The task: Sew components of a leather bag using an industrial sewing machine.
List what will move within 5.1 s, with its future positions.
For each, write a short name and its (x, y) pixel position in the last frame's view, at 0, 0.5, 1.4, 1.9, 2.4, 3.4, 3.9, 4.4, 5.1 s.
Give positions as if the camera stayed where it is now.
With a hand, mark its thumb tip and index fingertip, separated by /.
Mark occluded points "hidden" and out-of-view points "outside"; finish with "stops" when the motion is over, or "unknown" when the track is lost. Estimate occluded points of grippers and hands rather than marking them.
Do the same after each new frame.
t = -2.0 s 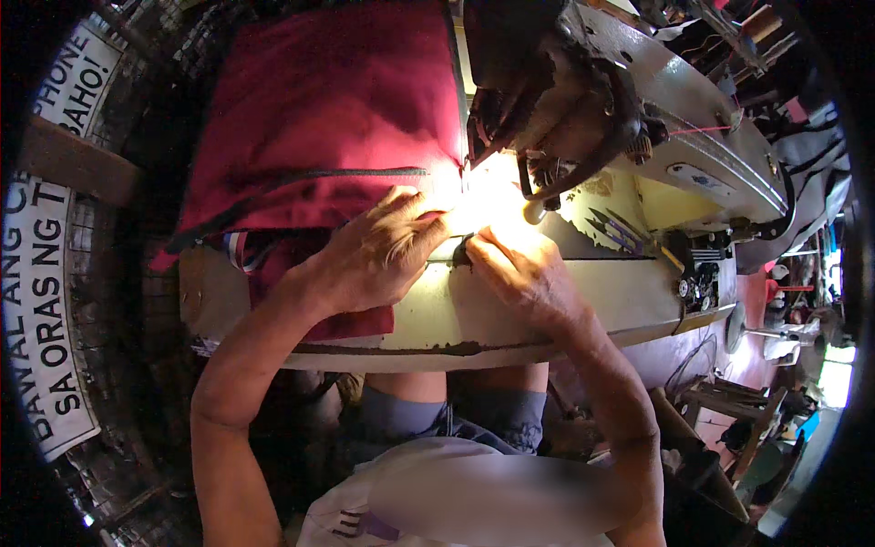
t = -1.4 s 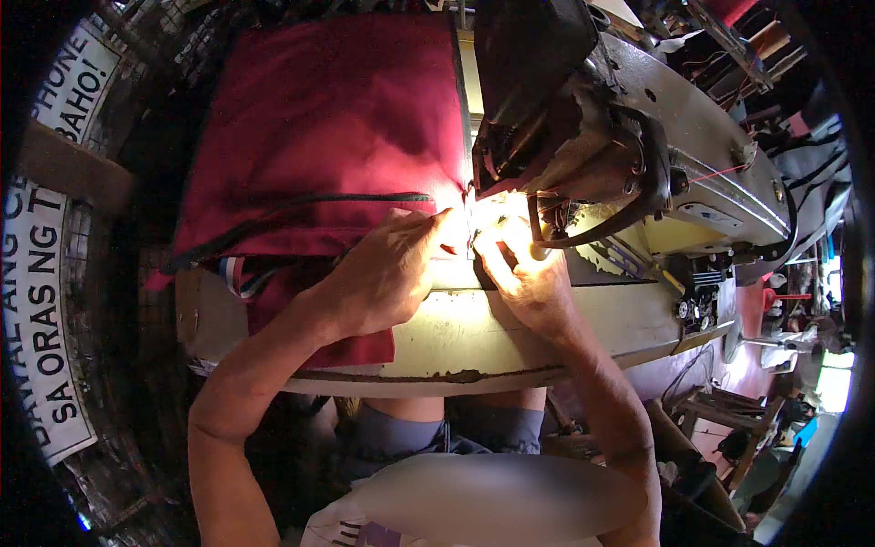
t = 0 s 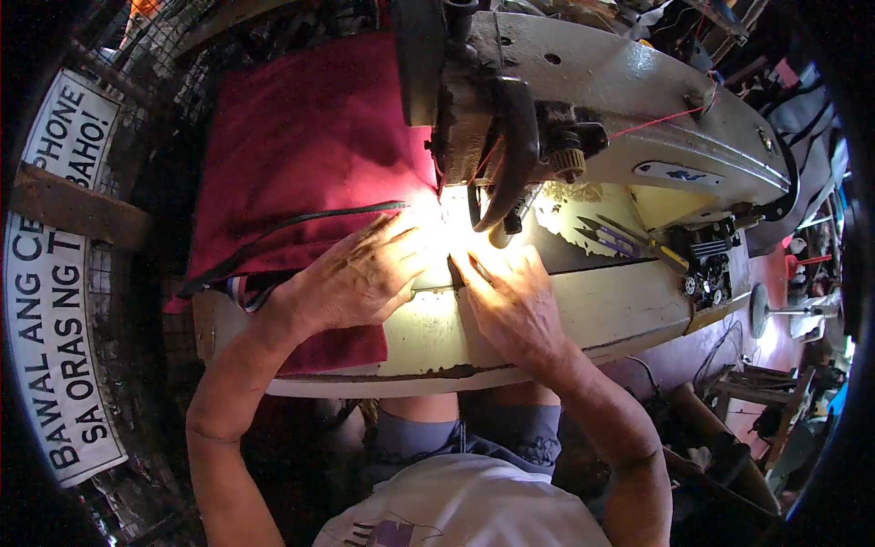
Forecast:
left hand: (408, 289)/(436, 253) (418, 276)/(441, 248) (424, 269)/(442, 234) (417, 261)/(434, 232) (427, 247)/(443, 226) (438, 240)/(444, 226) (436, 228)/(445, 214) (434, 221)/(442, 203) (436, 221)/(444, 204)
right hand: (475, 296)/(462, 253) (473, 269)/(463, 254) (472, 267)/(464, 250) (485, 275)/(460, 244) (479, 261)/(465, 238) (480, 242)/(473, 223) (633, 262)/(641, 237) (669, 258)/(703, 238) (671, 262)/(688, 248)

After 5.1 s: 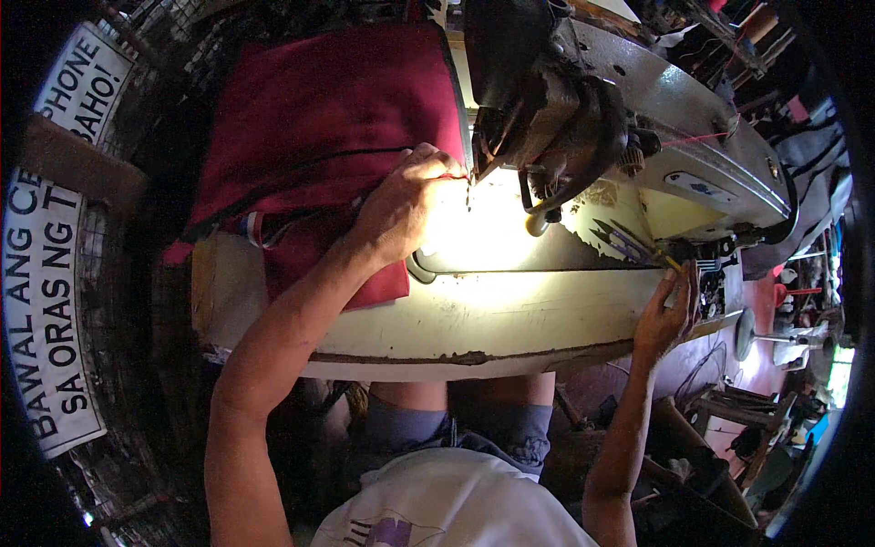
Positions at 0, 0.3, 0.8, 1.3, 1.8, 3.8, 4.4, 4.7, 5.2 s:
red fabric bag with black trim: (339, 141) (338, 140) (335, 142) (344, 144) (340, 136) (282, 244) (280, 242) (280, 239) (279, 233)
thread snips: (619, 242) (619, 242) (619, 242) (619, 242) (619, 242) (555, 261) (468, 271) (471, 274) (507, 278)
left hand: (459, 209)/(468, 193) (459, 219)/(470, 208) (464, 229)/(470, 211) (461, 217)/(468, 204) (458, 209)/(467, 194) (453, 231)/(435, 235) (463, 243)/(456, 242) (459, 233)/(455, 232) (420, 247)/(429, 225)
right hand: (674, 273)/(690, 263) (673, 274)/(688, 263) (696, 271)/(726, 258) (772, 164)/(772, 142) (771, 159)/(774, 143) (572, 272)/(563, 247) (458, 278)/(466, 262) (461, 279)/(465, 270) (494, 288)/(498, 269)

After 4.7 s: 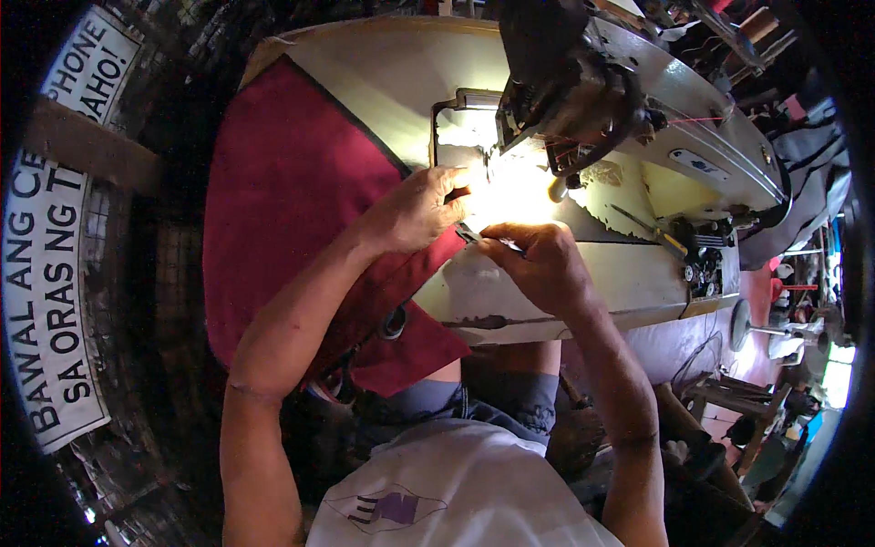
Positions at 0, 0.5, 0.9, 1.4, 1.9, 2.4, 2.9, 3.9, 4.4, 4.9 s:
red fabric bag with black trim: (304, 208) (302, 201) (305, 207) (307, 208) (345, 216) (351, 224) (352, 239) (366, 259) (348, 252) (287, 226)
thread snips: (492, 242) (526, 247) (502, 236) (556, 250) (528, 286) (529, 280) (532, 281) (507, 316) (499, 311) (335, 398)
left hand: (479, 204)/(475, 203) (442, 217)/(450, 197) (432, 238)/(440, 218) (456, 225)/(459, 216) (456, 182)/(467, 176) (461, 239)/(461, 220) (469, 223)/(476, 224) (275, 210)/(287, 193) (289, 364)/(296, 354) (373, 87)/(350, 130)
right hand: (482, 246)/(485, 239) (512, 256)/(515, 240) (498, 245)/(501, 230) (540, 264)/(547, 243) (507, 292)/(516, 247) (507, 290)/(518, 244) (513, 286)/(520, 246) (502, 306)/(490, 279) (496, 311)/(486, 279) (321, 388)/(308, 343)

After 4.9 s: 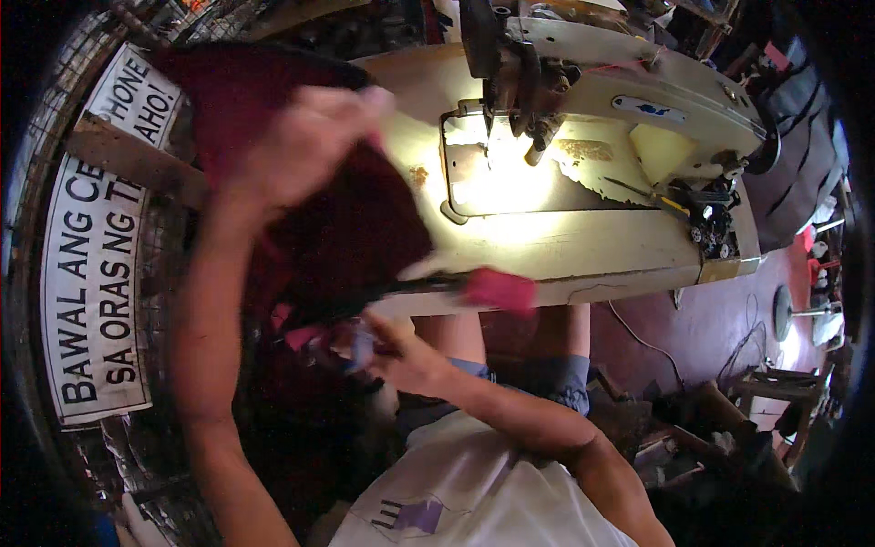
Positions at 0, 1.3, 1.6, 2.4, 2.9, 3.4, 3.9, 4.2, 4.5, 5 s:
red fabric bag with black trim: (325, 212) (366, 201) (373, 195) (369, 191) (375, 190) (368, 190) stops
thread snips: (361, 347) (534, 234) (540, 240) (510, 230) (531, 252) (577, 242) (509, 238) (501, 233) (491, 227) (488, 255)
left hand: (379, 100)/(369, 136) (493, 235)/(494, 219) (501, 234)/(503, 221) (488, 216)/(484, 215) (491, 224)/(490, 218) (447, 243)/(449, 228) (460, 220)/(467, 211) (452, 221)/(459, 211) (455, 216)/(459, 210) (461, 226)/(466, 212)
right hand: (353, 354)/(343, 315) (511, 243)/(514, 217) (513, 235)/(519, 212) (501, 241)/(511, 222) (527, 249)/(534, 233) (565, 240)/(575, 217) (500, 241)/(508, 220) (495, 233)/(500, 222) (485, 231)/(489, 218) (482, 227)/(484, 223)

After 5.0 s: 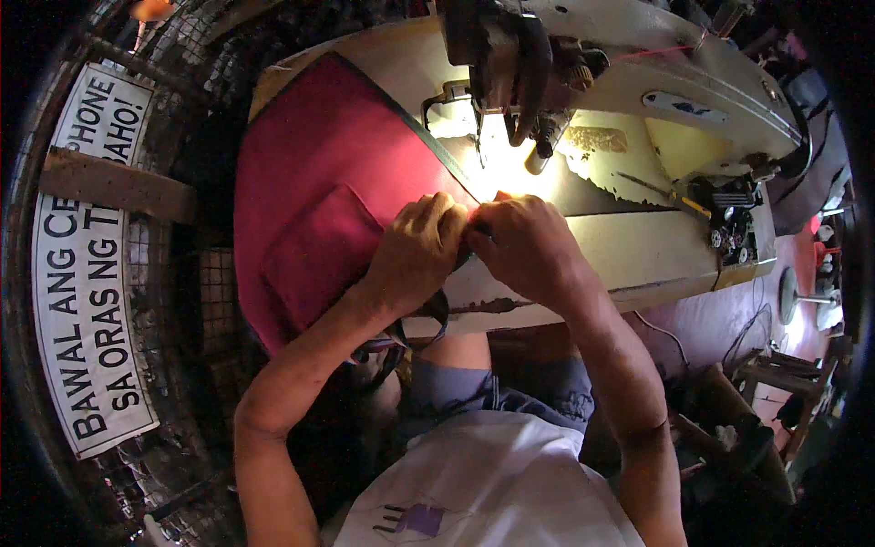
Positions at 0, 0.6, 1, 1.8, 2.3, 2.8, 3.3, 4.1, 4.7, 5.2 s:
red fabric bag with black trim: (339, 198) (345, 215) (355, 217) (344, 218) (338, 217) (329, 237) (331, 245) (326, 251) (340, 260) (361, 241)
thread snips: (484, 270) (478, 314) (494, 261) (499, 267) (462, 244) (559, 264) (464, 305) (465, 310) (503, 304) (521, 299)
left hand: (453, 234)/(458, 218) (336, 277)/(339, 267) (396, 259)/(390, 215) (432, 214)/(427, 209) (437, 213)/(432, 208) (305, 420)/(351, 413) (318, 304)/(318, 280) (331, 302)/(320, 272) (441, 393)/(450, 376) (362, 224)/(342, 186)
right hand: (476, 235)/(480, 228) (474, 312)/(459, 270) (514, 266)/(486, 220) (506, 283)/(488, 228) (445, 239)/(463, 230) (526, 266)/(540, 235) (476, 307)/(451, 260) (486, 304)/(457, 259) (493, 307)/(493, 273) (507, 305)/(507, 274)

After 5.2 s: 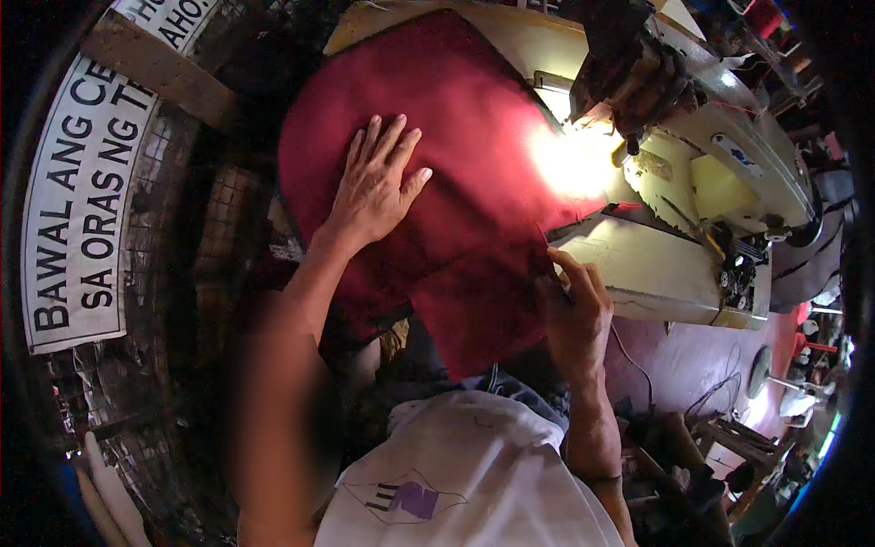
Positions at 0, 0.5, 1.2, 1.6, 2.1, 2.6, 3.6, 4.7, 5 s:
red fabric bag with black trim: (431, 181) (436, 170) (447, 167) (444, 158) (449, 128) stops
thread snips: (559, 280) (548, 299) (584, 255) (550, 225) (536, 197) (531, 202) (526, 202) (545, 188) (533, 197)
left hand: (425, 170)/(416, 128) (515, 239)/(538, 225) (522, 271)/(530, 237) (484, 254)/(511, 236) (465, 226)/(494, 201) (472, 239)/(502, 217) (469, 236)/(501, 216) (489, 199)/(490, 181) (491, 191)/(488, 187)
right hand: (543, 283)/(554, 254) (532, 292)/(547, 258) (567, 264)/(581, 219) (542, 232)/(552, 205) (538, 209)/(539, 186) (534, 219)/(530, 190) (534, 212)/(526, 191) (543, 195)/(544, 175) (533, 206)/(528, 184)

